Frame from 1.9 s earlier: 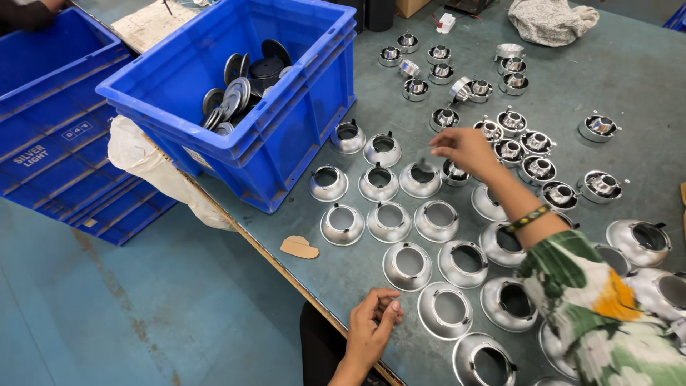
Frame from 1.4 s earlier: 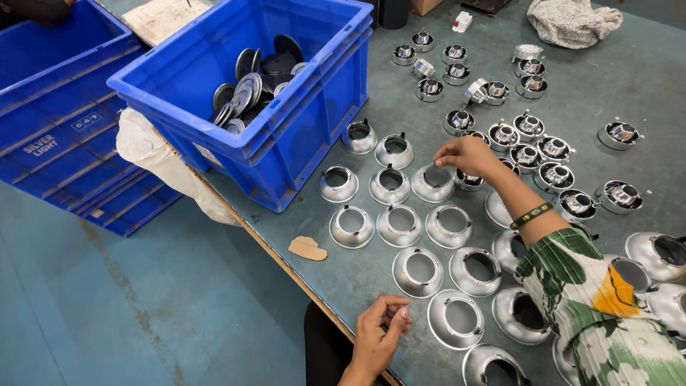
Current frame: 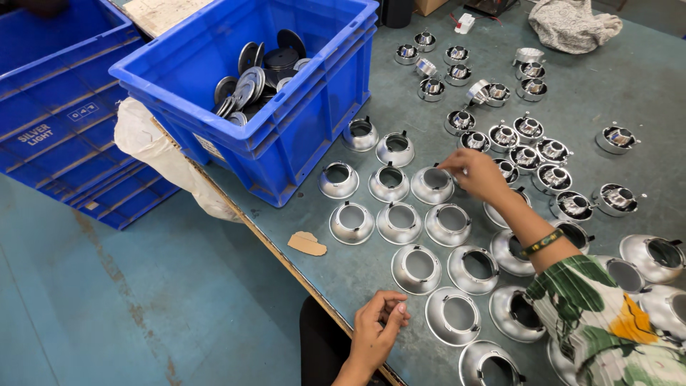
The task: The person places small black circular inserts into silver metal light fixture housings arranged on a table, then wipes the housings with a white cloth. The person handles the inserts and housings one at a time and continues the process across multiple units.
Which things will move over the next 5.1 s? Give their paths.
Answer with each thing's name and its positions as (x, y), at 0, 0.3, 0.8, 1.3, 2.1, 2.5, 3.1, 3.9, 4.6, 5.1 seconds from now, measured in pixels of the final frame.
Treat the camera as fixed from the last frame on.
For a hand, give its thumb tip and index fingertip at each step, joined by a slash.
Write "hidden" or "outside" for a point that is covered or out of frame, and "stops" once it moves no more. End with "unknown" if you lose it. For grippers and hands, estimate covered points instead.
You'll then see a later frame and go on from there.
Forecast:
left hand: (407, 301)/(408, 292) (407, 299)/(409, 292) (407, 298)/(408, 291) (407, 296)/(409, 289) (405, 296)/(408, 289) (406, 292)/(409, 285) (390, 300)/(392, 289) (372, 280)/(371, 271) (396, 297)/(399, 290) (399, 307)/(402, 298)
right hand: (439, 168)/(427, 162) (446, 176)/(426, 170) (434, 176)/(416, 168) (440, 174)/(414, 170) (438, 178)/(411, 169) (460, 174)/(435, 165) (454, 152)/(447, 139) outside outside outside

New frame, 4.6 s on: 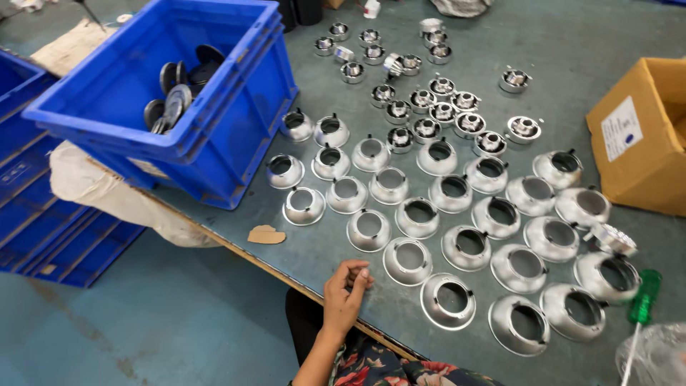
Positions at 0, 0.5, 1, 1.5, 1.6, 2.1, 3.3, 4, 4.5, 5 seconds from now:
stack of frosted round inserts: hidden hidden hidden hidden hidden (408, 285) (356, 259) (341, 257) (351, 273) (357, 273)
frosted round insert: hidden hidden hidden hidden hidden hidden (380, 236) (323, 151) (284, 160) (284, 167)
left hand: (365, 269)/(367, 263) (368, 276)/(370, 268) (377, 270)/(380, 263) (388, 260)/(393, 256) (393, 260)/(401, 257) (385, 261)/(417, 253) (370, 247)/(371, 245) (351, 239)/(356, 241) (354, 255)/(354, 254) (356, 254)/(357, 254)
right hand: (613, 327)/(635, 323) outside (583, 305)/(602, 292) (572, 296)/(586, 278) (563, 291)/(575, 273) (413, 297)/(401, 269) (394, 234)/(386, 227) (331, 140)/(325, 137) (276, 145)/(264, 147) (271, 154)/(263, 157)

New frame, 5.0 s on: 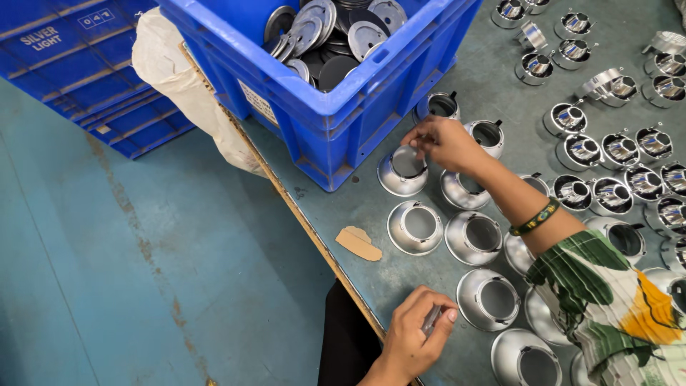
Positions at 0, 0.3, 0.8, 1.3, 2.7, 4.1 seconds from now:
stack of frosted round inserts: (432, 318) (431, 316) (429, 314) (430, 311) (435, 303) (433, 315)
frosted round insert: hidden hidden hidden hidden (483, 228) (445, 102)
left hand: (452, 311)/(451, 309) (452, 310)/(451, 307) (449, 307)/(449, 303) (450, 304)/(449, 301) (441, 262)/(461, 251) (456, 307)/(452, 304)
right hand: (398, 138)/(386, 136) (391, 140)/(383, 141) (415, 143)/(385, 132) (427, 158)/(397, 151) (493, 224)/(485, 212) (442, 58)/(449, 55)

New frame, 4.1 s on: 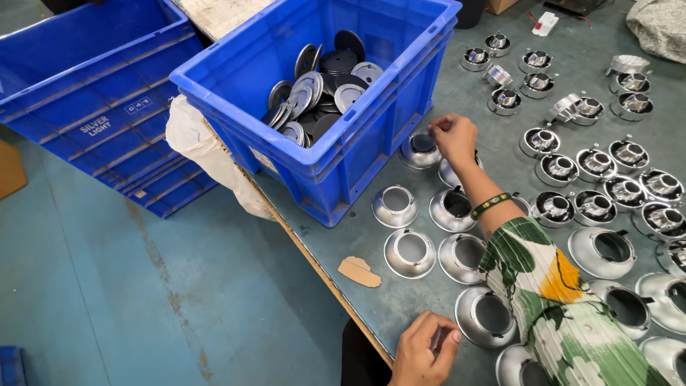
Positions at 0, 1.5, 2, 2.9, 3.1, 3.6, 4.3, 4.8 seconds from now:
silver metal housing: (420, 149) (420, 149) (420, 149) (418, 153) (418, 160) (426, 191) stops
stack of frosted round inserts: (438, 339) (436, 338) (434, 340) (433, 335) (431, 335) (430, 329) (468, 331) (460, 340)
frosted round insert: (423, 142) (420, 144) (416, 146) (417, 144) (418, 150) (425, 182) stops
left hand: (459, 329)/(456, 326) (458, 329)/(453, 328) (456, 331)/(451, 330) (456, 323)/(452, 322) (452, 323)/(449, 323) (453, 316)/(449, 315) (446, 299)/(487, 286) (471, 322)/(482, 311)
right hand: (414, 107)/(420, 104) (434, 144)/(407, 131) (425, 148)/(396, 132) (393, 154)/(401, 115) (394, 167)/(396, 132) (404, 207)/(396, 162) (481, 342)/(470, 298) (476, 316)/(474, 304)

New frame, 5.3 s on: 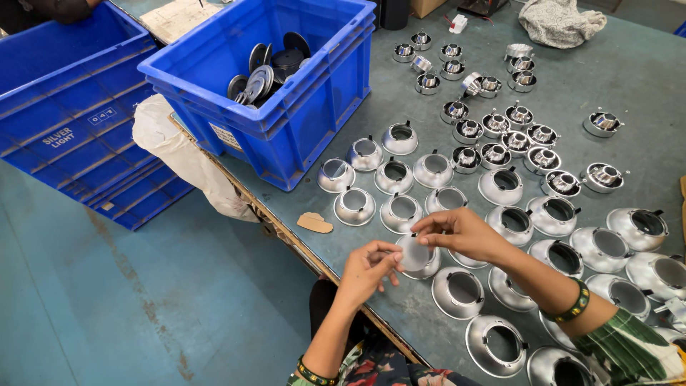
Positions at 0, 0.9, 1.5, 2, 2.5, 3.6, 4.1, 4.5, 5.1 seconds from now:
stack of frosted round inserts: (378, 258) (379, 274) (379, 277) (377, 277) (378, 275) (387, 242) hidden hidden hidden
frosted round insert: (414, 252) (398, 164) (395, 170) stops
frosted round insert: hidden hidden hidden hidden hidden (399, 233) (418, 125) (402, 133) (402, 135)
left hand: (405, 249)/(407, 243) (397, 259)/(392, 257) (395, 263)/(390, 261) (394, 261)/(390, 262) (396, 259)/(390, 258) (374, 217)/(403, 203) (393, 255)/(393, 249) (391, 260)/(391, 259) (390, 247)/(389, 245)
right hand: (418, 240)/(410, 234) (407, 158)/(398, 154) (400, 163)/(391, 161) (401, 165)/(390, 160) (414, 170)/(392, 165) (405, 247)/(398, 236) (415, 124)/(418, 118) (395, 124)/(401, 121) (404, 134)/(407, 129)

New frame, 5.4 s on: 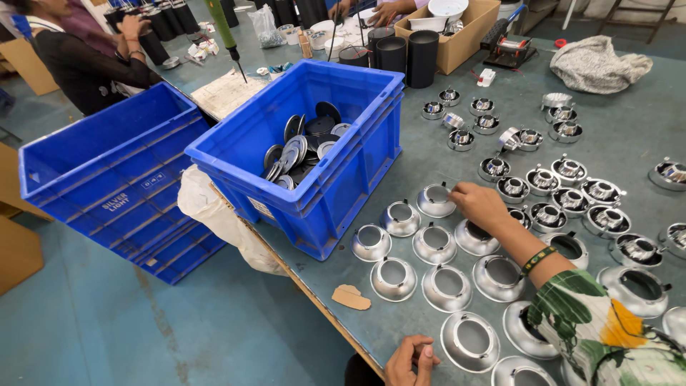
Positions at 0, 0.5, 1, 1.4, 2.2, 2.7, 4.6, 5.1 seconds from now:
left hand: (438, 323)/(437, 320) (435, 326)/(437, 323) (432, 332)/(431, 328) (431, 333)/(430, 331) (422, 341)/(422, 334) (417, 319)/(412, 312) unknown
right hand: (446, 199)/(441, 192) (441, 196)/(436, 191) (441, 202)/(438, 196) (446, 206)/(417, 183) outside outside outside outside

